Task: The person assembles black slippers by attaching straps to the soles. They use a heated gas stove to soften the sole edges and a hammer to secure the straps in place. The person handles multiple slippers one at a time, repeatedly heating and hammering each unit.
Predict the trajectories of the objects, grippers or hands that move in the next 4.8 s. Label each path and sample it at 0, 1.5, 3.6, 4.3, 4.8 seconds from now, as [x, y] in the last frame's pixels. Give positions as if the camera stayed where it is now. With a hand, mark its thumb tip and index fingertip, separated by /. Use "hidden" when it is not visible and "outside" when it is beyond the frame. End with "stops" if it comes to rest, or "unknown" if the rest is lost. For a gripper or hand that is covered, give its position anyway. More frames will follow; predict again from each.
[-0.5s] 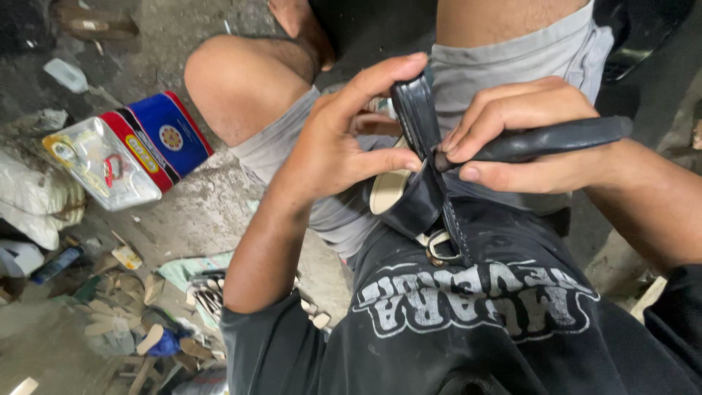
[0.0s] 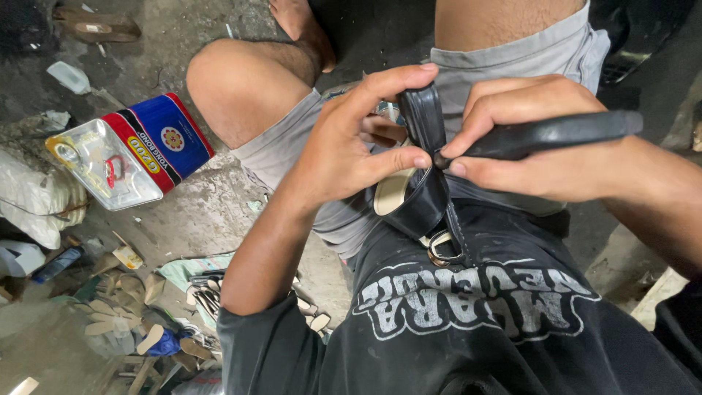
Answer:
black slipper with gold buckle: [426, 176] [403, 116] hidden hidden hidden
black-handled hammer: [537, 137] [509, 231] stops
left hand: [424, 170]/[420, 86] [395, 96]/[390, 82] outside outside outside
right hand: [467, 174]/[457, 158] [429, 158]/[421, 141] unknown

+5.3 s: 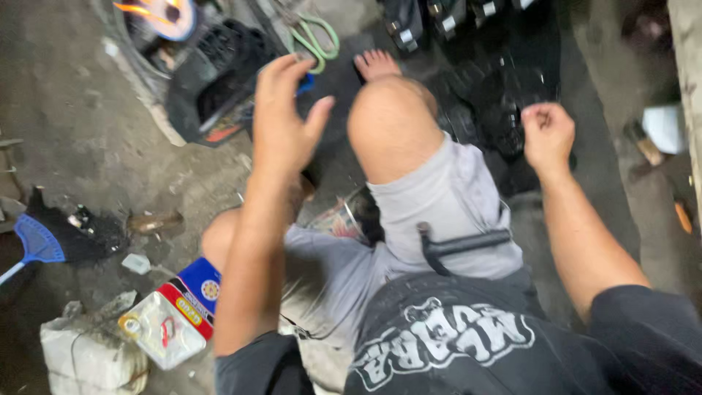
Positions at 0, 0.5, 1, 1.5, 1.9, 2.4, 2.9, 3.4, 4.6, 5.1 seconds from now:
black heeled rubber sole: [206, 77] [204, 104] [227, 106] [222, 107] [202, 105] outside [176, 25] [209, 50] [182, 73] [391, 179]
left hand: [325, 105]/[304, 66] [217, 143]/[169, 96] [222, 145]/[175, 106] [226, 148]/[183, 120] [176, 140]/[151, 133] [151, 107]/[76, 91] [161, 102]/[97, 86] [192, 136]/[150, 129] [188, 147]/[169, 145] [355, 208]/[359, 202]
right hand: [526, 105]/[529, 107] [204, 121]/[162, 68] [238, 119]/[193, 95] [234, 120]/[189, 96] [207, 139]/[187, 111] [184, 25]/outside [203, 36]/outside [213, 60]/[152, 25] unknown

